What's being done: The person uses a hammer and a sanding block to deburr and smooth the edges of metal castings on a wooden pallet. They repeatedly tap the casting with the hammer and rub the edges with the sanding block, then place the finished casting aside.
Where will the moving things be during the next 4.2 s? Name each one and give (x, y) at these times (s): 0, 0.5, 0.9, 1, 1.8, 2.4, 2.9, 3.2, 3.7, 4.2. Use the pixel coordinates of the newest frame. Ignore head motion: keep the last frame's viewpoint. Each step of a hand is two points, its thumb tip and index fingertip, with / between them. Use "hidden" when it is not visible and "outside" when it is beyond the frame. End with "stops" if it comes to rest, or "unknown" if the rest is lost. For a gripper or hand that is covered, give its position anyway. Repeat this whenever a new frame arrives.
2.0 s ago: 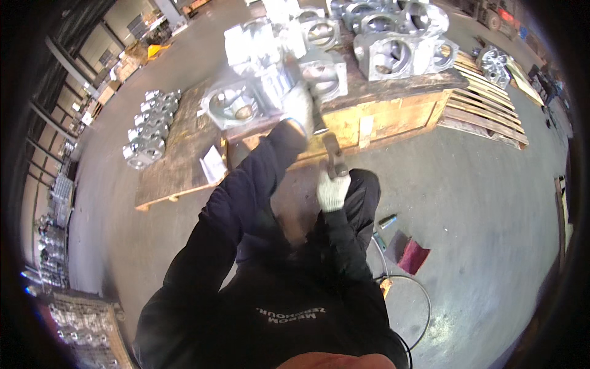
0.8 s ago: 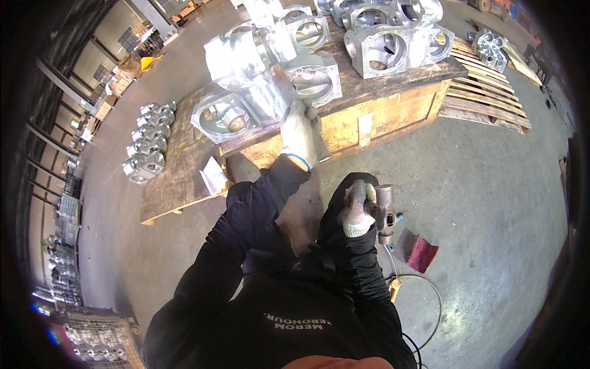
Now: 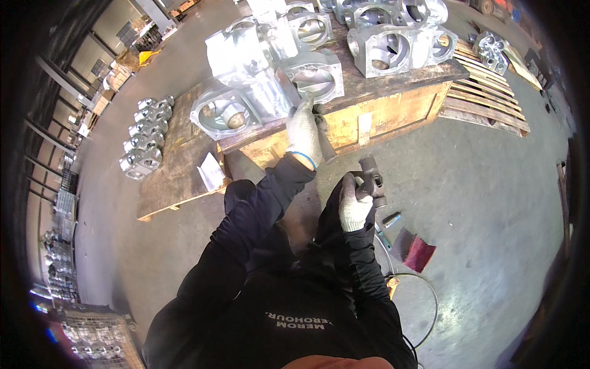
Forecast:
ball-peen hammer: (368, 186) (388, 188) (405, 187) (417, 191) (433, 221) (378, 168) (377, 175) (439, 243) (397, 179) (368, 189)
flat steel chisel: (307, 114) (321, 97) (326, 93) (327, 93) (327, 93) (321, 91) (324, 92) (325, 96) (314, 107) (327, 149)
left hand: (307, 97)/(315, 104) (313, 74)/(313, 81) (315, 74)/(318, 78) (315, 73)/(319, 78) (316, 73)/(320, 76) (313, 70)/(318, 71) (313, 72)/(322, 74) (313, 74)/(318, 78) (317, 91)/(322, 96) (205, 119)/(190, 122)
right hand: (345, 180)/(345, 189) (365, 179)/(366, 186) (383, 173)/(380, 191) (395, 176)/(392, 195) (410, 176)/(393, 194) (364, 167)/(359, 183) (356, 167)/(352, 186) (420, 191)/(404, 209) (377, 163)/(361, 172) (332, 191)/(334, 185)

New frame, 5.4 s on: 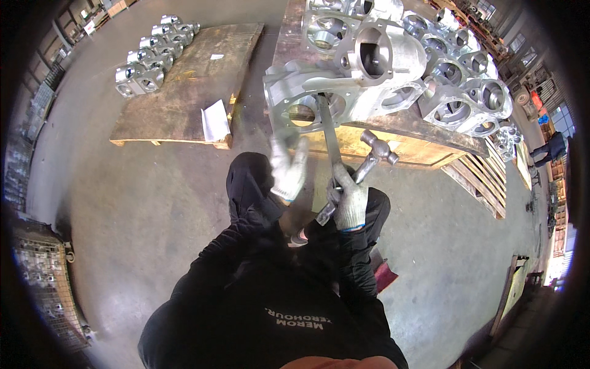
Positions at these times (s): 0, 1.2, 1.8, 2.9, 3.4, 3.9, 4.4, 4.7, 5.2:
ball-peen hammer: (363, 171) (326, 199) (309, 259) (308, 251) (313, 199) (304, 230) (308, 196) (303, 222) (296, 207)
flat steel chisel: (331, 140) (319, 133) (315, 134) (310, 132) (307, 132) stops
left hand: (301, 138)/(290, 129) (315, 106)/(324, 123) (313, 108)/(320, 128) (309, 109)/(316, 127) (309, 109)/(315, 130) (306, 108)/(313, 128) stops
right hand: (341, 167)/(338, 180) (319, 207)/(326, 210) (301, 226)/(313, 219) (309, 215)/(313, 214) (319, 200)/(324, 200) (306, 214)/(312, 208) (312, 201)/(320, 200) (309, 204)/(317, 200) (304, 198)/(312, 197)

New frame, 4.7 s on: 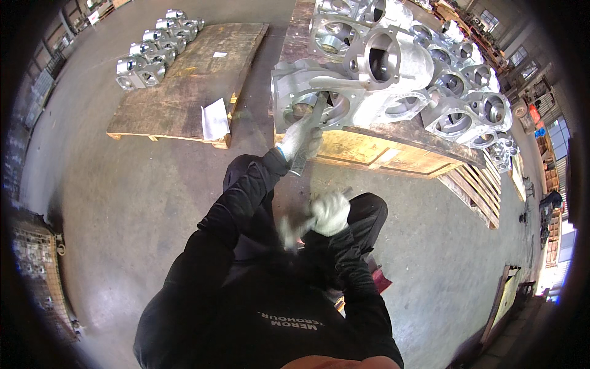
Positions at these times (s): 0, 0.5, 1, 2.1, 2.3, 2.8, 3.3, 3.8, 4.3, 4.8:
ball-peen hammer: (303, 226) (297, 211) (300, 220) (318, 194) (327, 200) (347, 201) (349, 202) (331, 269) (328, 203) (315, 244)
flat steel chisel: (309, 134) (308, 132) (307, 133) (309, 131) (308, 140) (312, 138) (319, 137) (330, 141) (329, 130) (328, 130)
left hand: (309, 112)/(313, 133) (307, 111)/(313, 132) (306, 110)/(314, 131) (310, 111)/(314, 135) (312, 121)/(314, 147) (314, 126)/(316, 143) (319, 126)/(321, 145) (331, 119)/(333, 138) (331, 116)/(334, 133) (330, 111)/(333, 129)
right hand: (310, 208)/(318, 205) (305, 203)/(313, 201) (304, 205)/(311, 203) (316, 202)/(318, 186) (323, 208)/(323, 196) (330, 204)/(331, 198) (334, 198)/(336, 199) (319, 229)/(329, 228) (325, 218)/(329, 218) (319, 219)/(325, 219)

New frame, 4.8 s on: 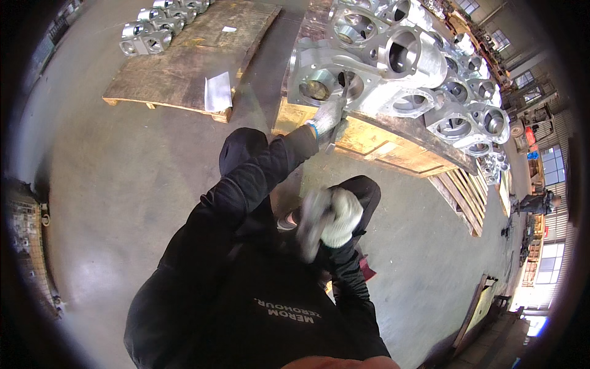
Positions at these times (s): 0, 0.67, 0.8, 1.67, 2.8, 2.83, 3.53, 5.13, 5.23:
ball-peen hammer: (320, 221) (328, 213) (324, 248) (327, 182) (304, 231) (303, 233) (297, 228) (295, 249) (299, 200)
flat steel chisel: (339, 113) (343, 112) (342, 111) (338, 109) (334, 104) (334, 104) (327, 101) (326, 106) (328, 108)
left hand: (344, 96)/(344, 113) (346, 97)/(350, 109) (345, 97)/(349, 108) (344, 93)/(347, 104) (342, 88)/(340, 102) (342, 89)/(338, 103) (334, 86)/(333, 100) (335, 91)/(331, 106) (337, 91)/(333, 106)
right hand: (325, 196)/(331, 197) (328, 194)/(335, 196) (325, 194)/(334, 196) (325, 186)/(331, 186) (321, 180)/(325, 179) (318, 181)/(324, 181) (309, 199)/(314, 198) (306, 202)/(307, 200) (315, 175)/(320, 179)

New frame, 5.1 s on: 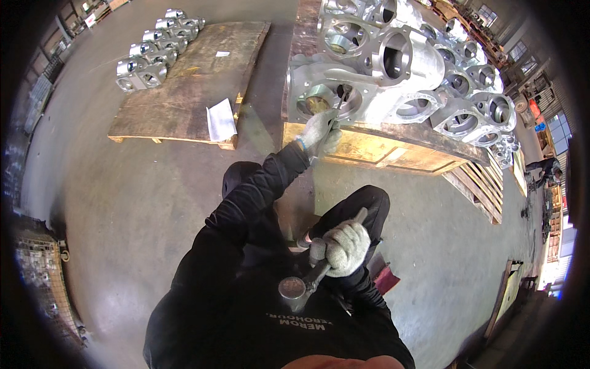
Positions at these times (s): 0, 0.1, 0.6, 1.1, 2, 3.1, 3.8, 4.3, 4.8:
ball-peen hammer: (314, 274) (313, 227) (324, 223) (312, 196) (318, 220) (318, 238) (341, 219) (360, 198) (380, 210)
flat steel chisel: (328, 127) (330, 128) (329, 127) (326, 125) (332, 123) (329, 121) (333, 120) (335, 141) (360, 174)
left hand: (335, 110)/(333, 126) (337, 109)/(336, 126) (333, 112)/(331, 128) (333, 107)/(333, 122) (337, 105)/(336, 120) (334, 103)/(333, 118) (340, 100)/(340, 116) (342, 128)/(343, 145) (322, 139)/(300, 127)
right hand: (321, 227)/(321, 226) (326, 200)/(331, 203) (332, 205)/(340, 211) (319, 199)/(327, 195) (321, 200)/(327, 202) (322, 202)/(331, 207) (335, 203)/(346, 198) (343, 198)/(346, 196) (350, 210)/(350, 208)

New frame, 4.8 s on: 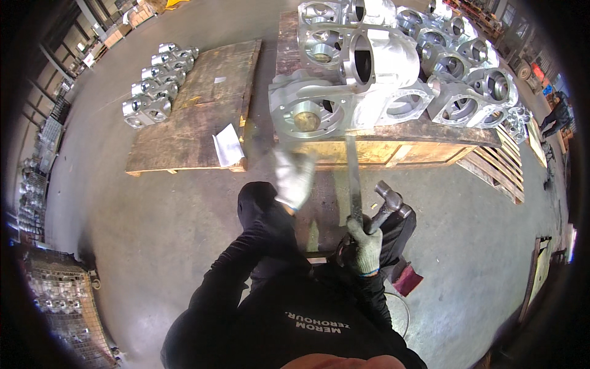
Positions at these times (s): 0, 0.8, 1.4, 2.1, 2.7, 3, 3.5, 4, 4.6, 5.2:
ball-peen hammer: (379, 218) (413, 224) (419, 162) (451, 185) (461, 247) (476, 238) (467, 221) (470, 227) (469, 233) (435, 206)
flat steel chisel: (355, 184) (392, 188) (393, 148) (398, 145) (403, 142) (402, 140) (402, 140) (403, 138) stops
large silver metal casting: (355, 89) (349, 95) (332, 89) stops
left hand: (313, 155)/(292, 147) (269, 123)/(267, 109) (379, 168)/(396, 151) (410, 163)/(412, 154) (416, 155)/(417, 148) (417, 153)/(416, 146) (417, 156)/(416, 149) (417, 155)/(417, 146) stops
right hand: (349, 221)/(349, 219) (387, 227)/(387, 228) (402, 173)/(401, 186) (448, 190)/(436, 188) (462, 227)/(445, 227) (475, 223)/(459, 237) (452, 207)/(446, 220) (455, 212)/(450, 224) (454, 205)/(444, 219) (418, 198)/(414, 209)

